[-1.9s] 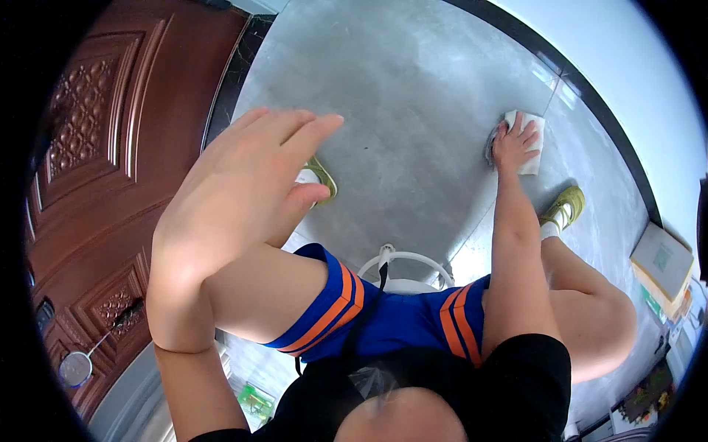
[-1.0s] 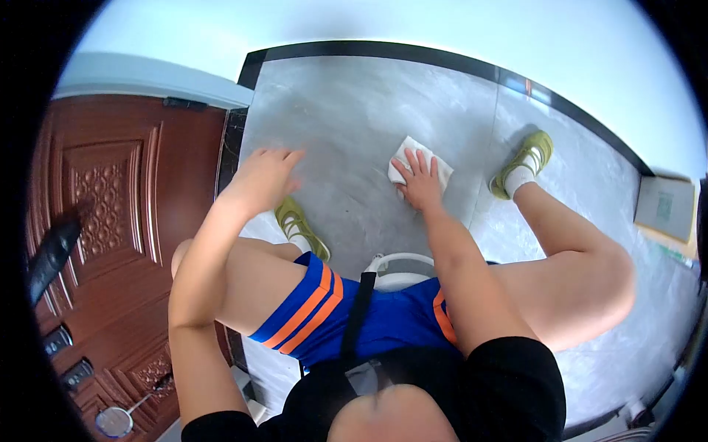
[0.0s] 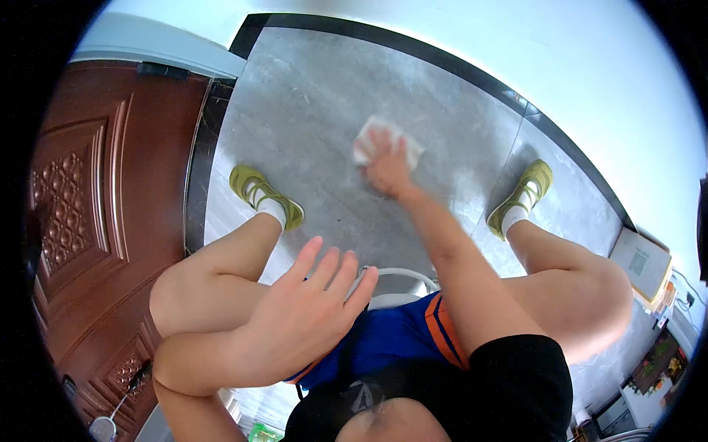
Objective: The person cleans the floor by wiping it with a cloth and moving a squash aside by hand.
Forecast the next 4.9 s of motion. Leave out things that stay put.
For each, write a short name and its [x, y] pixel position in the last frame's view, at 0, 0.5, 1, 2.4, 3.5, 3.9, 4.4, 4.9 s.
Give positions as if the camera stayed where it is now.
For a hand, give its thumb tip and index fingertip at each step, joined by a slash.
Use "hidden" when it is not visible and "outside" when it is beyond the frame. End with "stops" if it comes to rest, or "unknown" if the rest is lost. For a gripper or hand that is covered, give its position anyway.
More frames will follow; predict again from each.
white cleaning cloth: [387, 146] [467, 131] [467, 108] [334, 159] [316, 82] [296, 149] [348, 71] [298, 49]
left hand: [342, 306]/[365, 273] [366, 280]/[396, 245] [354, 277]/[373, 244] [308, 277]/[327, 239] [276, 239]/[289, 196] [267, 230]/[285, 191] [252, 248]/[265, 204] [225, 205]/[244, 164]
right hand: [361, 169]/[359, 142] [445, 138]/[454, 116] [445, 89]/[469, 83] [321, 187]/[311, 158] [300, 102]/[294, 84] [298, 178]/[277, 164] [333, 92]/[326, 69] [283, 63]/[282, 42]

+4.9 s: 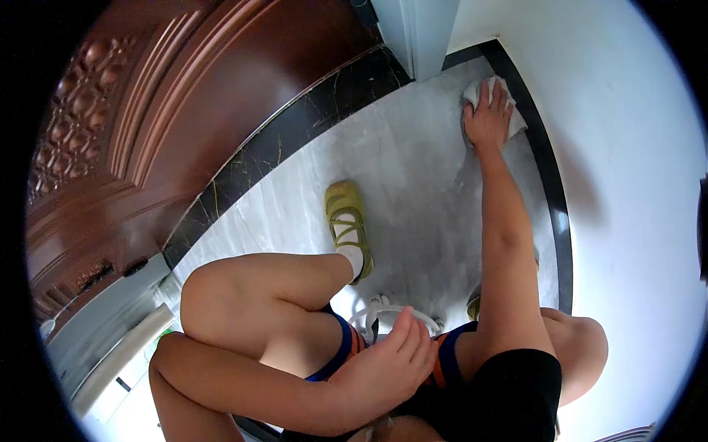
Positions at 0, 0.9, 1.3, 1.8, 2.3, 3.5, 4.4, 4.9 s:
white cleaning cloth: [493, 108] [401, 128] [435, 70] [433, 83] [446, 62] [468, 85] [488, 128] [497, 119]
left hand: [400, 376]/[433, 345] [392, 372]/[417, 344] [400, 373]/[430, 341] [425, 369]/[448, 341] [427, 360]/[449, 334] [432, 357]/[452, 330] [432, 365]/[453, 336] [430, 367]/[453, 337]
right hand: [466, 102]/[485, 80] [389, 141]/[381, 124] [433, 64]/[453, 48] [430, 86]/[434, 72] [439, 68]/[456, 40] [469, 76]/[464, 57] [511, 125]/[502, 99] [473, 116]/[489, 95]

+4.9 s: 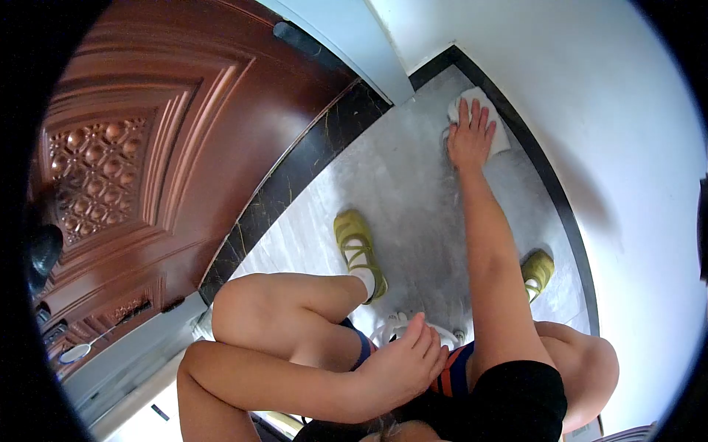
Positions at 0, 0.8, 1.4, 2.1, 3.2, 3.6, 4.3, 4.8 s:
white cleaning cloth: [478, 122] [361, 163] [418, 140] [486, 148] [430, 191] [431, 191] [424, 178] [418, 190]
left hand: [420, 373]/[442, 343] [407, 370]/[426, 340] [400, 379]/[420, 350] [403, 411]/[422, 386] [408, 435]/[427, 413] [402, 404]/[418, 383] [358, 403]/[374, 382] [371, 411]/[389, 392]
right hand: [454, 125]/[465, 100] [357, 168]/[344, 160] [405, 159]/[398, 134] [469, 162]/[470, 137] [420, 215]/[411, 191] [420, 214]/[411, 188] [411, 199]/[400, 175] [418, 212]/[403, 192]

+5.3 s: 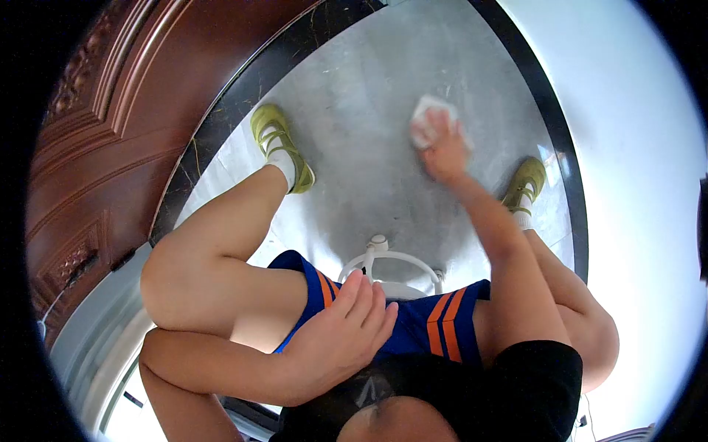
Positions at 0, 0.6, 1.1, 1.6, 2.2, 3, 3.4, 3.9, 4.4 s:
white cleaning cloth: [439, 124] [510, 117] [414, 174] [549, 152] [446, 201] [458, 241] [413, 189] [427, 179] [367, 174]
left hand: [366, 337]/[388, 305] [363, 329]/[383, 301] [375, 341]/[399, 313] [376, 321]/[394, 297] [379, 350]/[400, 326] [354, 335]/[379, 315] [360, 342]/[382, 322] [343, 353]/[367, 332] [364, 355]/[388, 329]
right hand: [421, 147]/[414, 122] [486, 126]/[492, 103] [405, 206]/[385, 184] [532, 154]/[541, 134] [440, 224]/[427, 206] [444, 224]/[469, 224] [390, 202]/[399, 178] [402, 178]/[418, 158] [357, 200]/[345, 178]

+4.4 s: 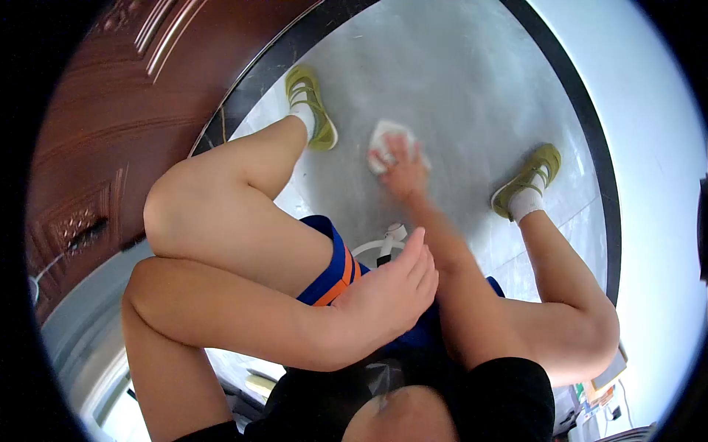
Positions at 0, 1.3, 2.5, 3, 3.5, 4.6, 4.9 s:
white cleaning cloth: [396, 148] [422, 60] outside outside [273, 79] [262, 79] [238, 109]
left hand: [403, 303]/[432, 272] [287, 205]/[313, 162] [260, 174]/[293, 145] [233, 157]/[262, 128] [245, 188]/[276, 155] [205, 225]/[229, 188] [194, 219]/[219, 184]
right hand: [384, 174]/[374, 151] [403, 75]/[407, 51] [383, 8]/outside outside [265, 97]/[254, 88] [250, 94]/[247, 82] [234, 128]/[226, 124]

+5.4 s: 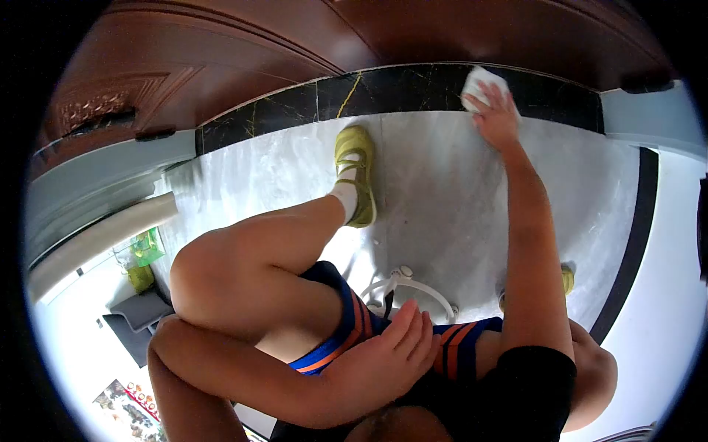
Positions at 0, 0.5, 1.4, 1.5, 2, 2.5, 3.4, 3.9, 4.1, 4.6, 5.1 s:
white cleaning cloth: [488, 96] [430, 167] [452, 145] [456, 122] [396, 169] [397, 209] [409, 245] [463, 235] [409, 260] [410, 270] [412, 281]
left hand: [401, 369]/[430, 337] [403, 359]/[432, 338] [382, 373]/[406, 352] [375, 368]/[399, 348] [363, 361]/[395, 342] [381, 377]/[408, 358] [375, 372]/[388, 360] [323, 424]/[336, 420] [315, 431]/[325, 427] [303, 433]/[307, 429] [308, 421]/[315, 416]
right hand: [476, 117]/[468, 96] [419, 189]/[408, 176] [431, 160]/[431, 136] [434, 134]/[435, 113] [383, 192]/[372, 179] [404, 216]/[385, 207] [400, 265]/[390, 250] [440, 239]/[449, 223] [387, 270]/[389, 253] [383, 286]/[385, 268] [392, 291]/[395, 272]

